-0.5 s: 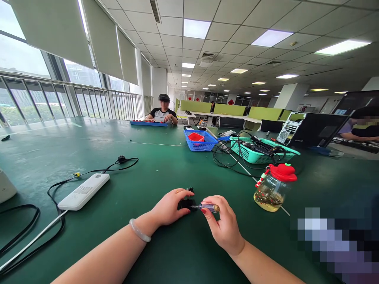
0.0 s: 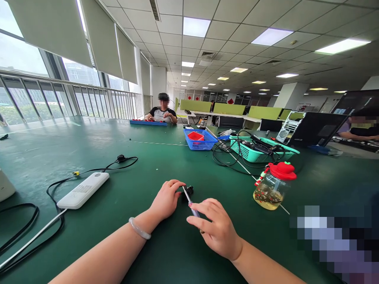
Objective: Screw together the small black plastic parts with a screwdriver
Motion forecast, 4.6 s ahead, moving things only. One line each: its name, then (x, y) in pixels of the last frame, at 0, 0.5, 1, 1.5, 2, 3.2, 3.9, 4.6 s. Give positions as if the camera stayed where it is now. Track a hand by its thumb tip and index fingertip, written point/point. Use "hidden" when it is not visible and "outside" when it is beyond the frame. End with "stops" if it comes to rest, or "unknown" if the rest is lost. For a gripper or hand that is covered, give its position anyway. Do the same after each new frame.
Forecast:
clear-handled screwdriver: (191, 204) (199, 196) (201, 198) (200, 194) (201, 200) (203, 200) (201, 200) (204, 202)
black plastic housing: (184, 197) (185, 196) (185, 202) (179, 195) (180, 194) (181, 201) (182, 204) (135, 242)
left hand: (178, 192)/(186, 186) (177, 195)/(180, 190) (191, 211)/(195, 199) (180, 197)/(184, 191) (183, 195)/(184, 191) (189, 204)/(186, 200) (190, 207)/(188, 202) (143, 244)/(148, 236)
right hand: (203, 216)/(188, 220) (203, 201)/(195, 201) (203, 200)/(195, 199) (204, 198)/(196, 197) (201, 202)/(194, 201) (204, 203)/(198, 201) stops

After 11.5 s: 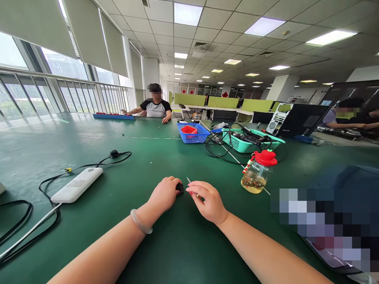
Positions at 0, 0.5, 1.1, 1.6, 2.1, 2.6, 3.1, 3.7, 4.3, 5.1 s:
clear-handled screwdriver: (194, 190) (189, 191) (186, 203) (184, 203) (184, 207) (186, 209) (183, 208) (181, 209) (179, 208) (182, 203)
right hand: (193, 192)/(186, 191) (190, 196)/(181, 196) (180, 217)/(180, 219) (180, 217)/(179, 219) (180, 221)/(179, 222) (182, 206)/(181, 208) (184, 208)/(184, 215) (181, 209)/(181, 217) (179, 213)/(175, 211) (184, 206)/(178, 204)

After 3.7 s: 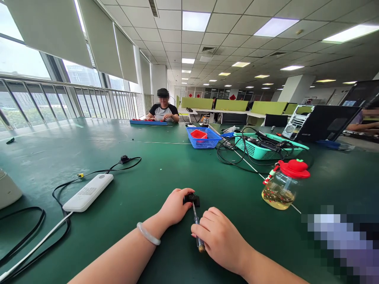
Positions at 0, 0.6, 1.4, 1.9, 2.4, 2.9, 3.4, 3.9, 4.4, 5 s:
clear-handled screwdriver: (197, 226) (195, 224) (200, 220) (199, 219) (200, 219) (200, 218) (202, 216) (203, 211) (204, 202) (211, 196)
right hand: (198, 226)/(198, 235) (196, 232)/(191, 228) (201, 223)/(194, 221) (202, 222)/(195, 221) (202, 223)/(195, 221) (202, 223)/(195, 221) (202, 220)/(196, 217) (204, 216)/(197, 212) (206, 209)/(199, 204) (210, 198)/(206, 196)

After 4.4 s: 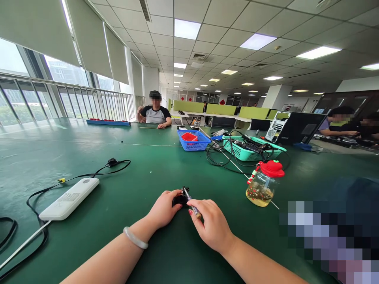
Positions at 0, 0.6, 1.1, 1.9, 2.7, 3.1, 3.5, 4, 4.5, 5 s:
clear-handled screwdriver: (192, 205) (199, 198) (196, 211) (207, 197) (203, 204) (204, 204) (199, 213) (197, 211) (199, 207) (198, 208)
right hand: (194, 211)/(187, 207) (198, 200)/(194, 199) (197, 214)/(191, 211) (212, 193)/(206, 196) (205, 197)/(202, 206) (203, 200)/(201, 207) (199, 211)/(195, 216) (197, 210)/(194, 216) (199, 205)/(196, 209) (198, 206)/(194, 210)

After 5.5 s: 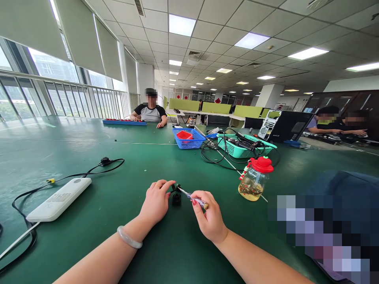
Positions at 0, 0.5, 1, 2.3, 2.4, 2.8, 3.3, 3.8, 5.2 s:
black plastic housing: (176, 200) (176, 200) (176, 202) (167, 197) (167, 197) (167, 198) (167, 196) stops
left hand: (167, 192)/(175, 182) (167, 195)/(171, 191) (179, 205)/(185, 195) (172, 196)/(170, 194) (172, 195)/(170, 193) (174, 196)/(171, 190) (170, 196)/(170, 191) (171, 196)/(168, 187) (169, 197)/(166, 187)
right hand: (196, 200)/(191, 199) (192, 198)/(188, 197) (191, 198)/(186, 198) (190, 198)/(185, 196) (190, 198)/(185, 196) (189, 199)/(184, 198) stops

